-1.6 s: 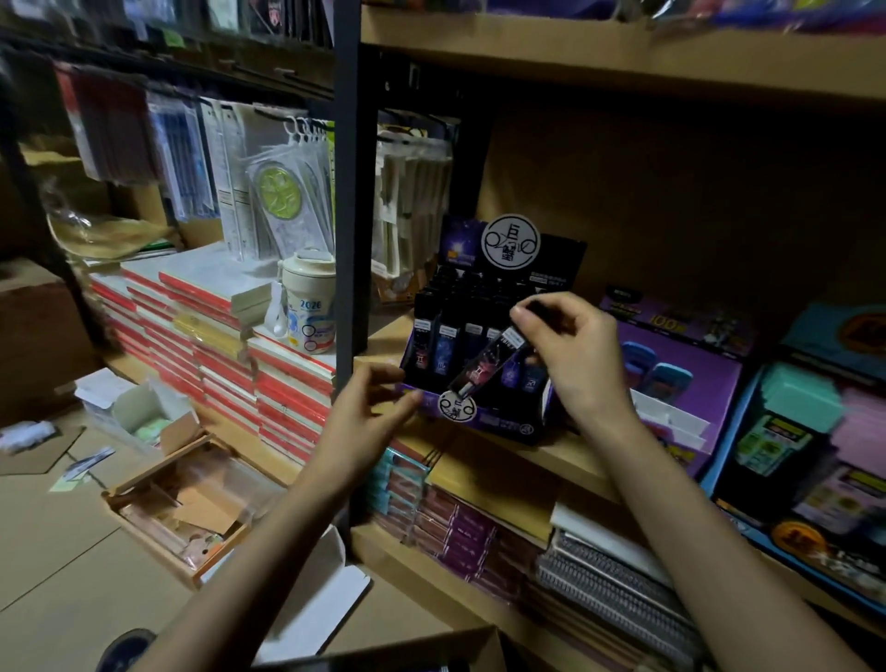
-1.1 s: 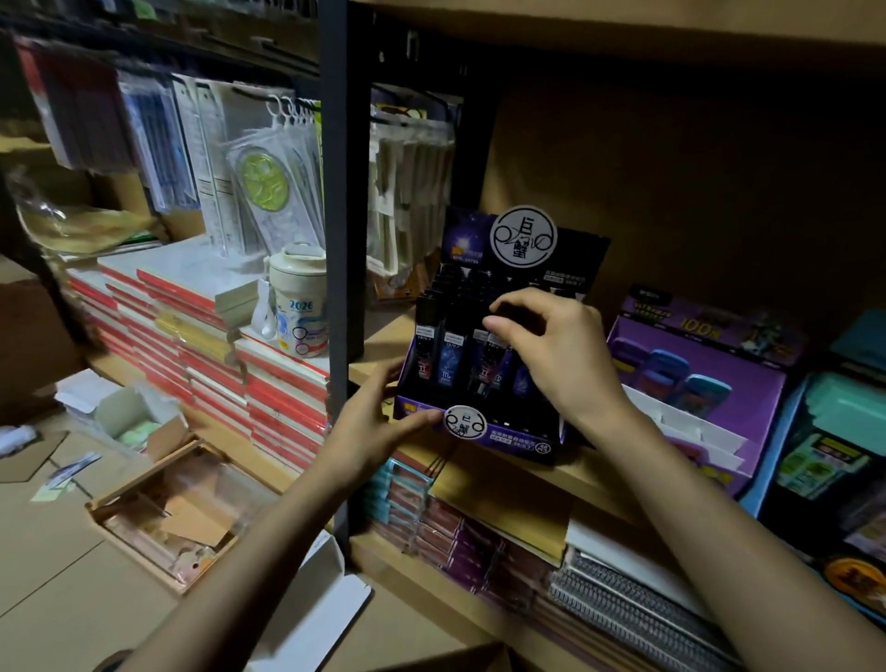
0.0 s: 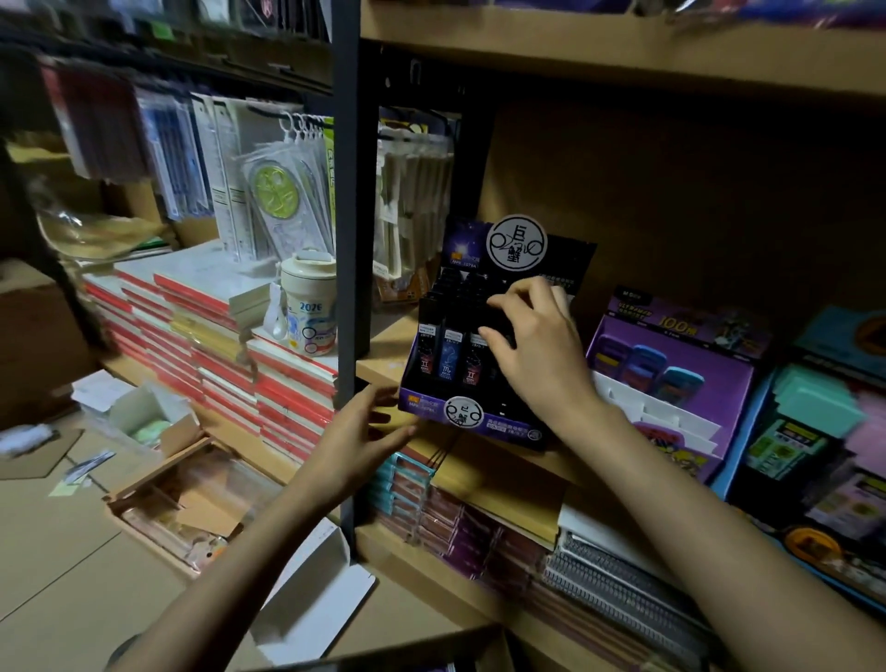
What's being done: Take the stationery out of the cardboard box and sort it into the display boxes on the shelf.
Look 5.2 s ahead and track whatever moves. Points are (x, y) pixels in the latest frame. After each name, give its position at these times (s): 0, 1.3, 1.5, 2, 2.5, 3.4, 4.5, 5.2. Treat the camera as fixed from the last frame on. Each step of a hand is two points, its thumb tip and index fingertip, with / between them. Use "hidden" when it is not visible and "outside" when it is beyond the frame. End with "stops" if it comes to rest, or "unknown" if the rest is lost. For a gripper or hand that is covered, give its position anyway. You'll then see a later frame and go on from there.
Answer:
yellow lead case: hidden outside outside outside outside (459, 668) (682, 573) (751, 394)
blue-capped lead case with red cartoon label: hidden outside outside outside outside outside (535, 540) (573, 476)
teal lead tube with black cap: hidden hidden hidden outside outside outside (500, 555) (539, 481)
large mint-green lead case: hidden outside outside outside outside outside (486, 515) (523, 448)
large mint-green lead case: hidden hidden hidden hidden outside outside (510, 479) (544, 410)
left hand: (413, 427)/(405, 383) outside outside outside outside outside (545, 557)/(515, 498) (577, 496)/(552, 440)
right hand: (484, 326)/(492, 300) outside outside outside outside (455, 671)/(457, 671) (658, 524)/(680, 504) (735, 377)/(756, 350)

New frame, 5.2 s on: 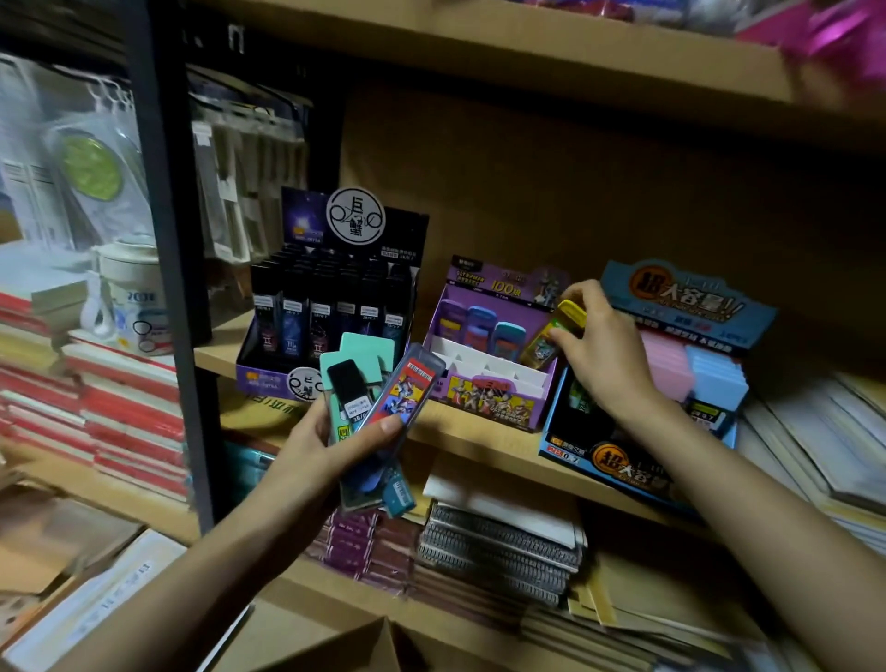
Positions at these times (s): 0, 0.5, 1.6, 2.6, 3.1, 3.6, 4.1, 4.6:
yellow lead case: (552, 334) (540, 346) stops
blue-capped lead case with red cartoon label: (395, 416) (387, 423) (440, 425) (470, 360) (490, 315) (479, 327) stops
teal lead tube with black cap: (365, 428) (358, 435) (353, 436) (361, 430) (349, 428) (350, 433) (360, 456) (379, 299)
large mint-green lead case: (342, 394) (336, 401) (332, 413) (338, 421) (326, 409) (323, 415) (329, 438) (234, 405)
large mint-green lead case: (368, 359) (361, 362) (346, 364) (351, 363) (347, 353) (348, 356) (357, 377) (257, 333)
left hand: (395, 432)/(385, 392) (383, 441)/(376, 397) (347, 396)/(362, 378) (380, 423)/(379, 393) (367, 423)/(359, 389) (366, 429)/(359, 392) (378, 460)/(368, 410) (261, 397)/(267, 364)
right hand: (548, 326)/(560, 301) (545, 337)/(534, 309) (416, 398)/(404, 387) (498, 367)/(496, 351) (494, 303)/(503, 271) (465, 318)/(455, 309) (351, 400)/(366, 398) (409, 266)/(416, 260)

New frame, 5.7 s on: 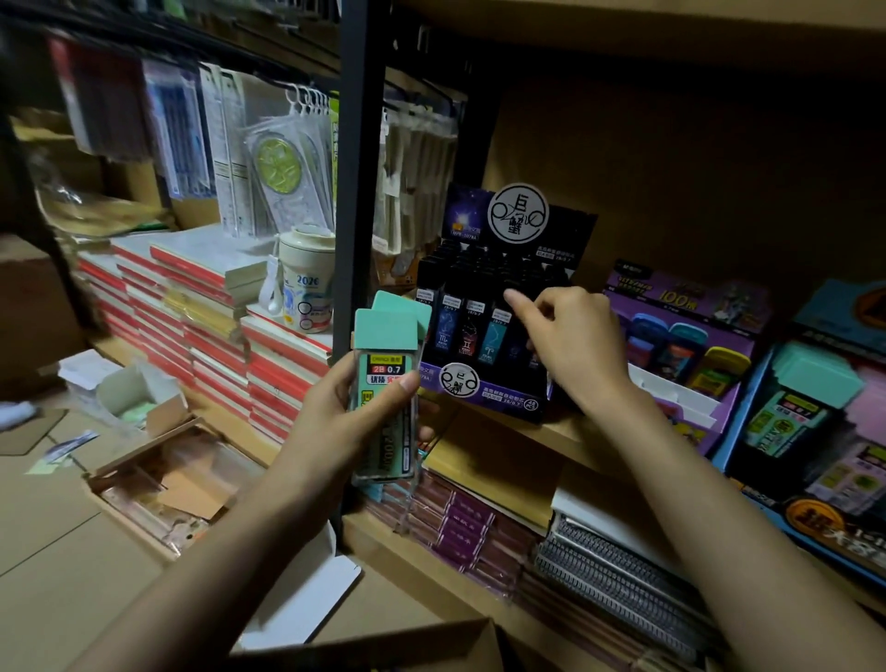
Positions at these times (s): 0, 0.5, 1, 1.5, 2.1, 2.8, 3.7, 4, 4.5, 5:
large mint-green lead case: (385, 392) (520, 452) (844, 381) (808, 409) (802, 411) (797, 417) (839, 382) (855, 368) (855, 368) hidden
large mint-green lead case: (406, 319) (504, 404) (583, 447) (586, 456) (584, 455) (587, 454) (836, 389) (806, 421) (787, 424) (806, 418)
left hand: (410, 386)/(410, 356) (545, 452)/(535, 407) (607, 452)/(621, 440) (607, 458)/(620, 446) (605, 458)/(615, 445) (608, 454)/(619, 440) (715, 469)/(703, 415) (730, 491)/(718, 451) (740, 484)/(723, 459) (583, 566)/(586, 547)
right hand: (509, 290)/(524, 323) (546, 407)/(535, 412) outside (844, 390)/(858, 363) (831, 389)/(846, 373) (847, 387)/(853, 375) outside (847, 395)/(851, 377) (826, 405)/(841, 383) (728, 490)/(709, 459)

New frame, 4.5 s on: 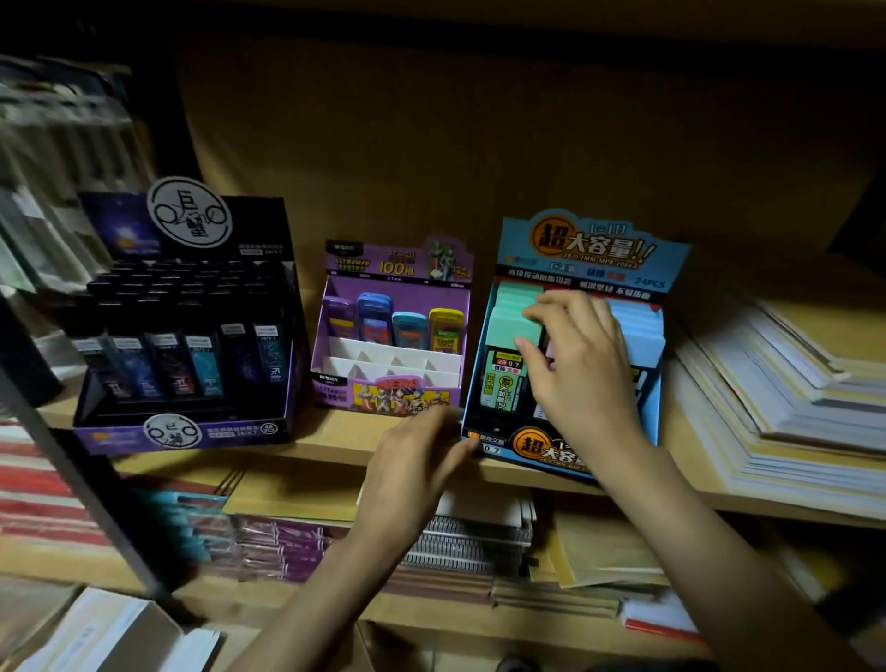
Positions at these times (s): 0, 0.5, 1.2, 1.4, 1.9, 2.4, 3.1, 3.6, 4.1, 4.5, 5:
blue lead tube with black cap: hidden hidden outside outside outside outside outside outside (278, 605) (212, 351) (220, 351)
pink-purple lead tube with black cap: hidden hidden hidden outside outside outside outside outside (201, 656) (102, 542) (74, 530)
dark green lead tube with black cap: hidden hidden hidden outside outside outside outside outside (174, 612) (69, 521) (41, 510)
indigo lead tube with black cap: hidden hidden hidden outside outside outside outside outside (142, 627) (35, 528) (11, 521)
left hand: (477, 436)/(467, 414) (344, 583)/(348, 560) outside outside outside outside outside outside (201, 661)/(210, 627) (93, 544)/(117, 509) (67, 525)/(82, 489)
right hand: (523, 341)/(530, 317) (438, 462)/(425, 434) outside outside outside outside outside outside (274, 519)/(286, 510) (206, 281)/(223, 275) (189, 305)/(206, 291)

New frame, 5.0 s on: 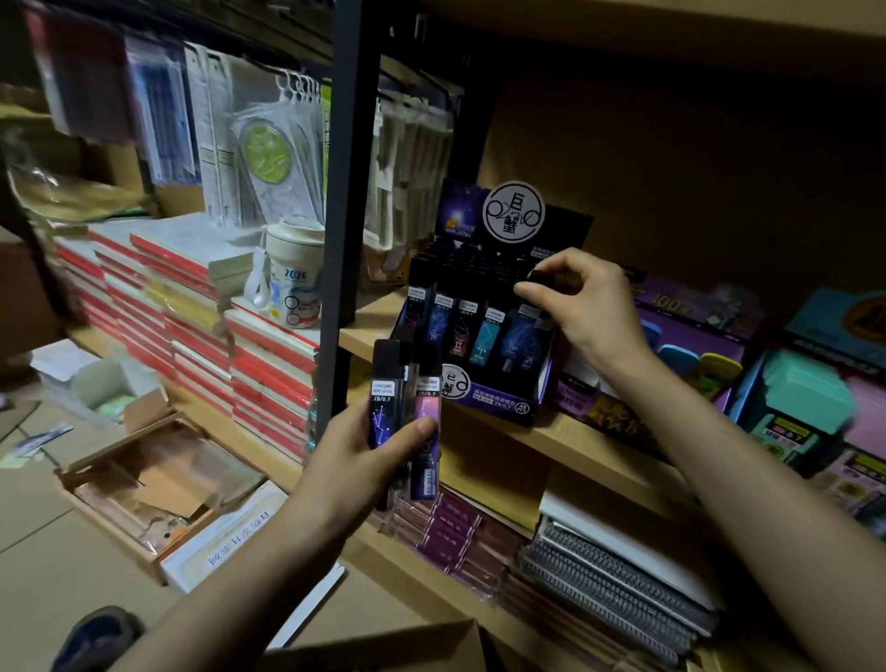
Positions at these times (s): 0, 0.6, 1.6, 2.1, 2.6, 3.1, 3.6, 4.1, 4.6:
blue lead tube with black cap: (525, 328) (511, 343) stops
pink-purple lead tube with black cap: (426, 428) (434, 434) (549, 343) (535, 349) stops
dark green lead tube with black cap: (407, 403) (414, 410) (429, 401) (434, 403) (423, 397) (444, 315) (412, 321) stops
indigo lead tube with black cap: (383, 403) (391, 408) (402, 412) (404, 411) (393, 406) (349, 402) (315, 425) (349, 392) (444, 300)
left hand: (423, 422)/(420, 399) (437, 431)/(433, 403) (448, 426)/(438, 415) (450, 429)/(443, 415) (443, 423)/(443, 407) (362, 382)/(382, 391) (336, 391)/(339, 410) (363, 383)/(366, 384) (445, 289)/(450, 263)
right hand: (515, 284)/(528, 276) (506, 308)/(503, 309) (568, 308)/(576, 286) (545, 318)/(547, 307) (430, 371)/(427, 371) (474, 278)/(474, 279) (427, 288)/(429, 281) (433, 313)/(428, 336) (528, 431)/(518, 397)

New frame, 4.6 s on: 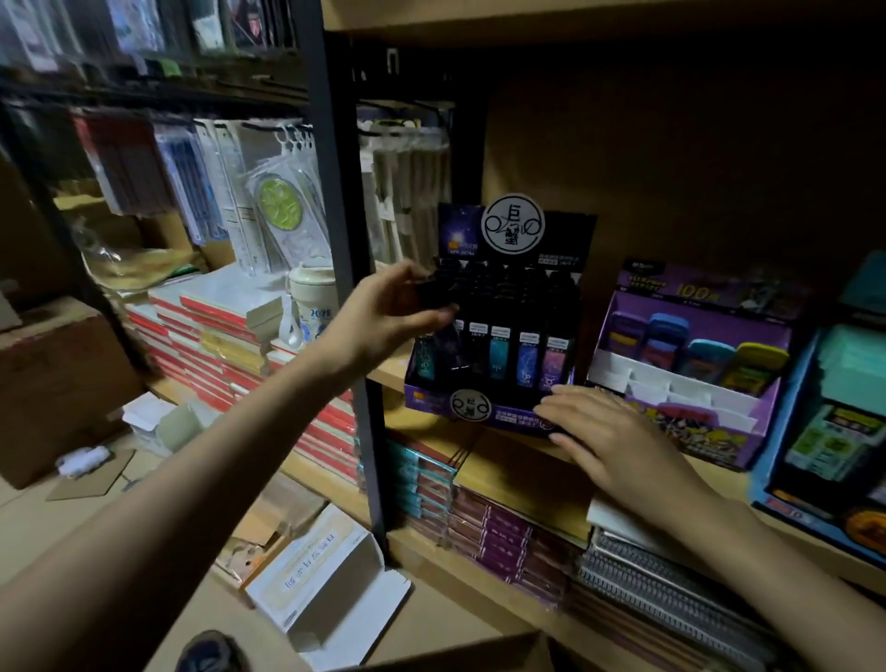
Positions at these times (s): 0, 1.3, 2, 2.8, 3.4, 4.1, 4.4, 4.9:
indigo lead tube with black cap: (446, 333) (452, 357) stops
turquoise-capped cartoon lead case: hidden hidden outside outside outside outside outside (576, 596)
blue-capped lead case with red cartoon label: hidden hidden hidden outside outside outside outside (562, 574)
bunch of dark lead tubes with black caps: hidden hidden outside outside outside outside outside (525, 627)
left hand: (445, 322)/(446, 295) (449, 363)/(456, 321) outside outside outside outside outside/(476, 654) (571, 653)/(547, 587)
right hand: (556, 448)/(542, 414) (556, 444)/(537, 415) outside outside outside outside outside/(508, 662) (571, 593)/(574, 544)

